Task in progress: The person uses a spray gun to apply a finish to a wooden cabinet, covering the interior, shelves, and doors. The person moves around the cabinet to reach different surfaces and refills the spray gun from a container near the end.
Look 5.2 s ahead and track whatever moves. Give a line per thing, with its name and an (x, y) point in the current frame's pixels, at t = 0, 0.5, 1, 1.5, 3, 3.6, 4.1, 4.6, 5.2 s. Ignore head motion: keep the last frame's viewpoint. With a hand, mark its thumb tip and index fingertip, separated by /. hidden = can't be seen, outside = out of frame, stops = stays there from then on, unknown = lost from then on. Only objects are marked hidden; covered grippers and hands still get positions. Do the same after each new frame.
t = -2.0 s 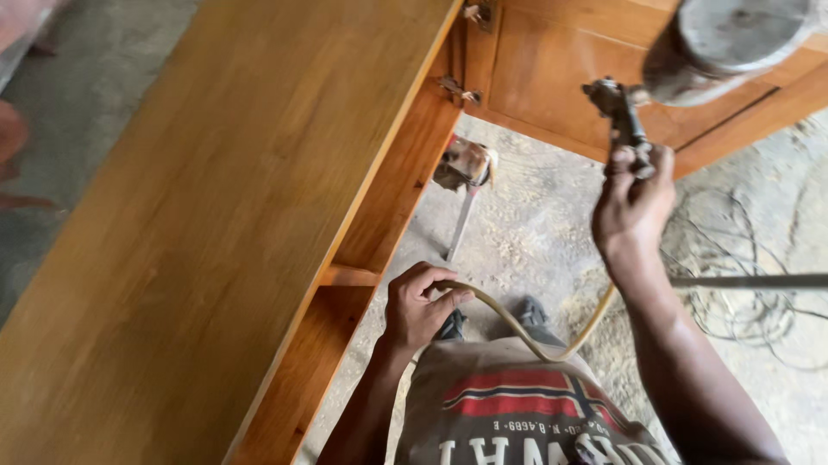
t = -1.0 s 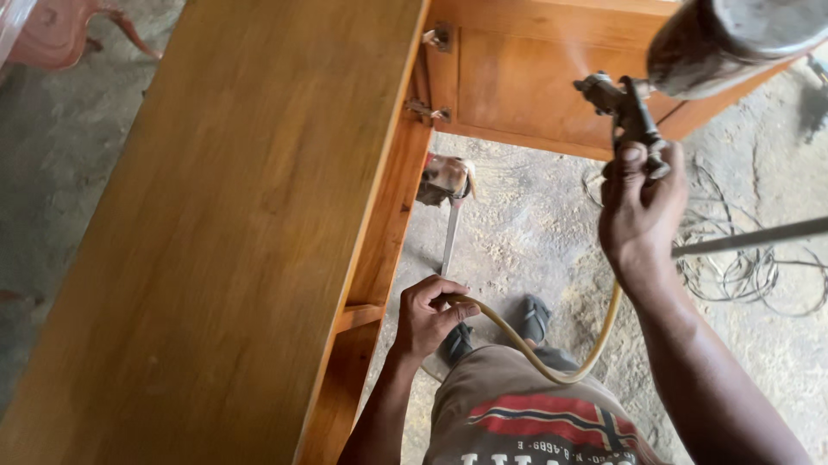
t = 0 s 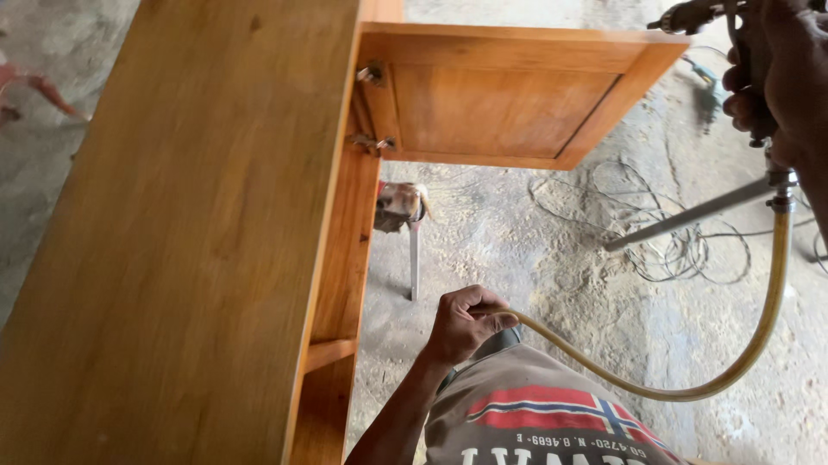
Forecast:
spray gun with metal cup: (744, 39) outside (780, 136) (648, 182) (700, 187) (607, 221) (687, 174) (577, 206) (619, 149)
yellow air hose: (647, 391) (665, 366) (697, 365) (657, 352) (668, 332) (661, 332) (652, 317) (643, 330) (611, 310)
left hand: (515, 320)/(504, 313) (509, 320)/(509, 318) (584, 279)/(579, 265) (622, 283)/(612, 270) (595, 309)/(590, 307) (594, 308)/(585, 305) (579, 303)/(571, 301) (574, 308)/(564, 307) (537, 298)/(530, 297)
right hand: outside/(737, 47) outside (822, 152)/(754, 168) (659, 184)/(634, 206) (712, 237)/(718, 187) (620, 248)/(635, 229) (687, 218)/(704, 187) (592, 234)/(605, 216) (631, 199)/(638, 145)

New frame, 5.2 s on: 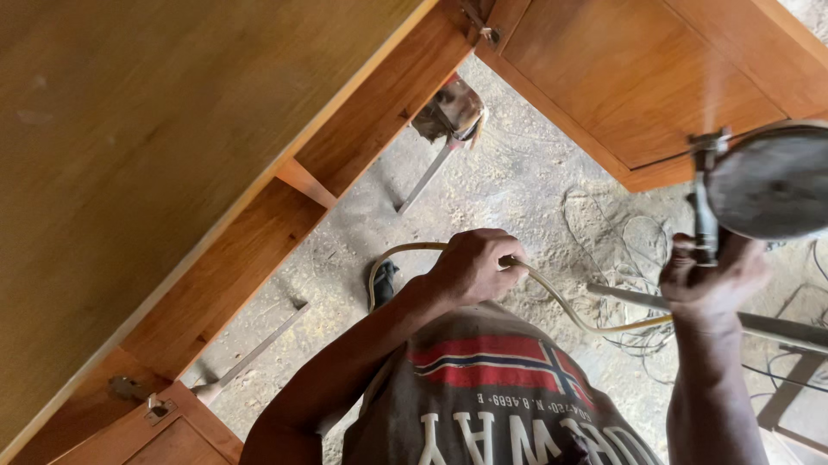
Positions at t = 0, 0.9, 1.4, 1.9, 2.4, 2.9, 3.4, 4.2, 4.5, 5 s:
spray gun with metal cup: (718, 187) (668, 150) (564, 143) (574, 123) (524, 97) (602, 61) (506, 86) (526, 84) (555, 164) (640, 261)
yellow air hose: (580, 323) (539, 288) (531, 301) (506, 271) (492, 289) (478, 297) (492, 318) (479, 309) (467, 316) (476, 331)
left hand: (523, 270)/(517, 265) (482, 240)/(478, 234) (481, 253)/(476, 246) (454, 227)/(452, 223) (440, 235)/(436, 230) (427, 241)/(427, 233) (433, 264)/(432, 257) (428, 261)/(424, 251) (432, 260)/(429, 252) (455, 263)/(454, 254)
right hand: (686, 242)/(737, 197) (632, 210)/(686, 166) (558, 188)/(583, 176) (551, 166)/(590, 132) (509, 144)/(536, 141) (591, 97)/(580, 99) (508, 131)/(504, 144) (505, 127)/(524, 127) (530, 193)/(539, 201) (606, 271)/(607, 285)

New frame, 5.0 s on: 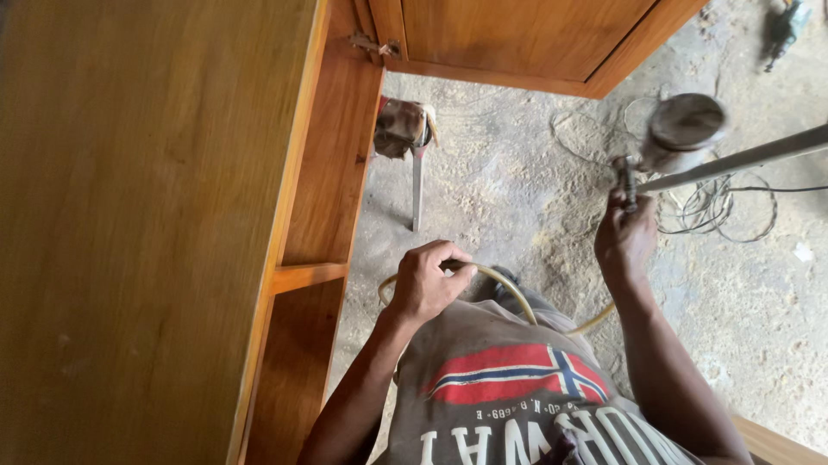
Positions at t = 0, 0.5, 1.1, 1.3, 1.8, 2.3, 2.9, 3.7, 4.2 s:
spray gun with metal cup: (643, 161) (803, 115) outside outside outside outside (665, 35) (574, 101) (562, 108)
yellow air hose: (528, 313) (609, 353) (587, 304) (619, 291) (675, 204) (569, 273) (552, 213) (491, 223) (478, 265)
wooden panelled cabinet door: (517, 32) (517, 32) (517, 32) (517, 32) (517, 32) outside (400, 105) (357, 102) (371, 119)
left hand: (470, 268)/(465, 261) (515, 268)/(513, 262) (462, 253)/(461, 248) (482, 233)/(487, 213) (536, 113)/(538, 122) (529, 106)/(554, 109) (427, 299)/(435, 261) (361, 316)/(368, 276) (381, 309)/(385, 270)
right hand: (616, 190)/(627, 199) (784, 177)/(795, 177) outside outside outside outside (694, 46)/(655, 46) (626, 120)/(603, 100) (629, 141)/(595, 117)

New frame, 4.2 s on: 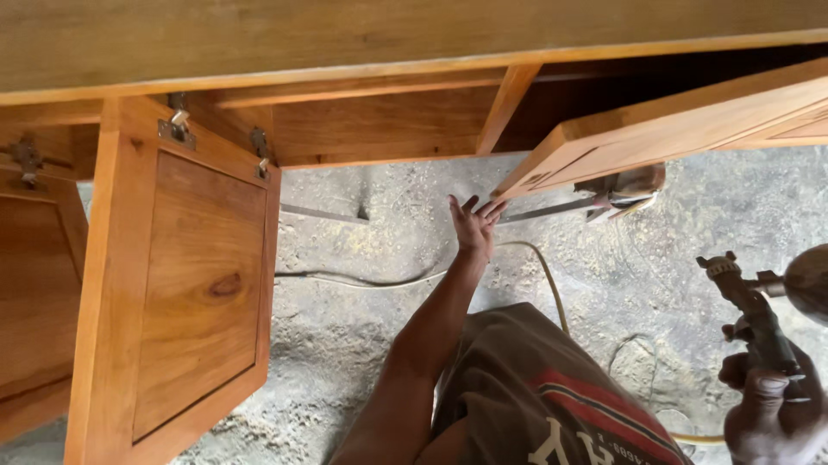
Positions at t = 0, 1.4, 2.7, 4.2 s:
spray gun with metal cup: (766, 310) outside outside outside
yellow air hose: (546, 271) outside (627, 387) outside
wooden panelled cabinet door: (660, 136) (703, 236) (688, 212) (694, 176)
wooden panelled cabinet door: (796, 132) (796, 132) (796, 132) outside
left hand: (448, 198)/(478, 195) (523, 283)/(529, 287) (546, 301)/(546, 289) (752, 163)/(771, 121)
right hand: (762, 380)/(754, 348) outside outside outside

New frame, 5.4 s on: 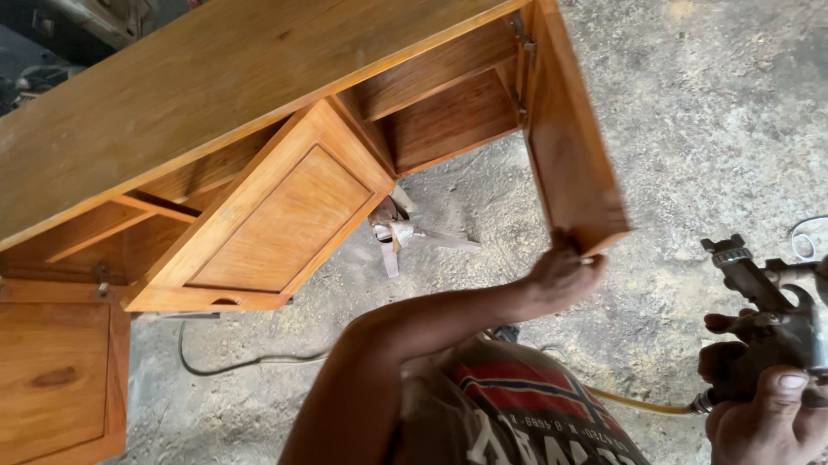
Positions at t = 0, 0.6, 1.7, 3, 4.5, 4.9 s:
spray gun with metal cup: (776, 304) (751, 153) outside (647, 76) (635, 1) (601, 60)
yellow air hose: (627, 402) (656, 297) (753, 123) (604, 187) (695, 71) (664, 111)
wooden panelled cabinet door: (572, 136) (463, 129) (477, 90) (477, 90) (545, 140) (552, 131)
left hand: (593, 263)/(592, 247) (420, 222)/(429, 208) (464, 166)/(456, 170) (425, 166)/(416, 176) (517, 263)/(522, 275) (529, 258)/(533, 268)
right hand: (791, 367)/(751, 331) (779, 187)/(725, 168) outside/(774, 20) (665, 89)/(649, 105) outside/(659, 27) (631, 63)/(629, 74)

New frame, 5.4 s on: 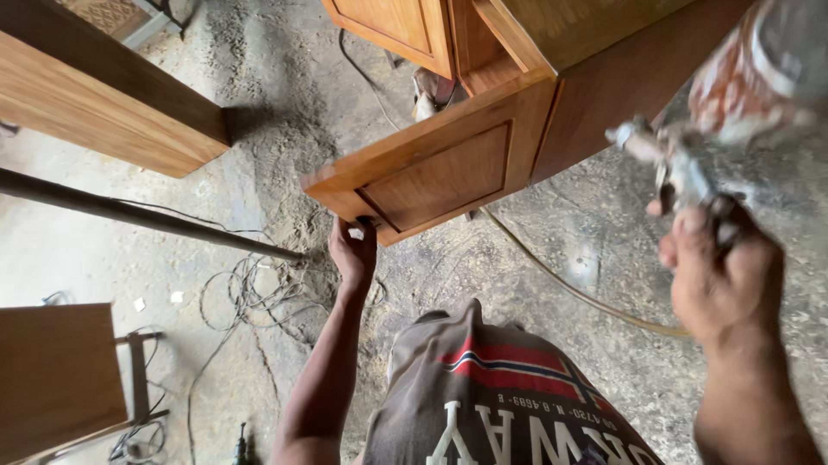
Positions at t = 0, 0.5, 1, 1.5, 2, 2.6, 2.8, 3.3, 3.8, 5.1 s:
spray gun with metal cup: (692, 155) (587, 102) (564, 97) (567, 148) (448, 60) (322, 51) (411, 69) (445, 53) (460, 196) (506, 296)
yellow air hose: (563, 282) (487, 307) (440, 295) (412, 278) (318, 208) (247, 174) (296, 210) (313, 196) (338, 232) (391, 287)
wooden panelled cabinet door: (437, 168) (425, 167) (432, 129) (431, 115) (440, 117) (438, 109) (443, 120) (452, 122) stops
left hand: (367, 222)/(360, 216) (356, 207)/(356, 205) (365, 138)/(365, 132) (363, 106)/(365, 112) (361, 120)/(358, 111) (359, 125)/(355, 111) (360, 125)/(356, 110) (361, 123)/(357, 113) (357, 125)/(358, 112) (354, 132)/(334, 107)
right hand: (696, 208)/(664, 201) (575, 128)/(588, 168) (548, 121)/(570, 154) (534, 189)/(552, 217) (419, 69)/(444, 129) (300, 76)/(330, 108) (380, 77)/(420, 121) (417, 58)/(430, 143) (401, 222)/(453, 246) (492, 334)/(491, 319)

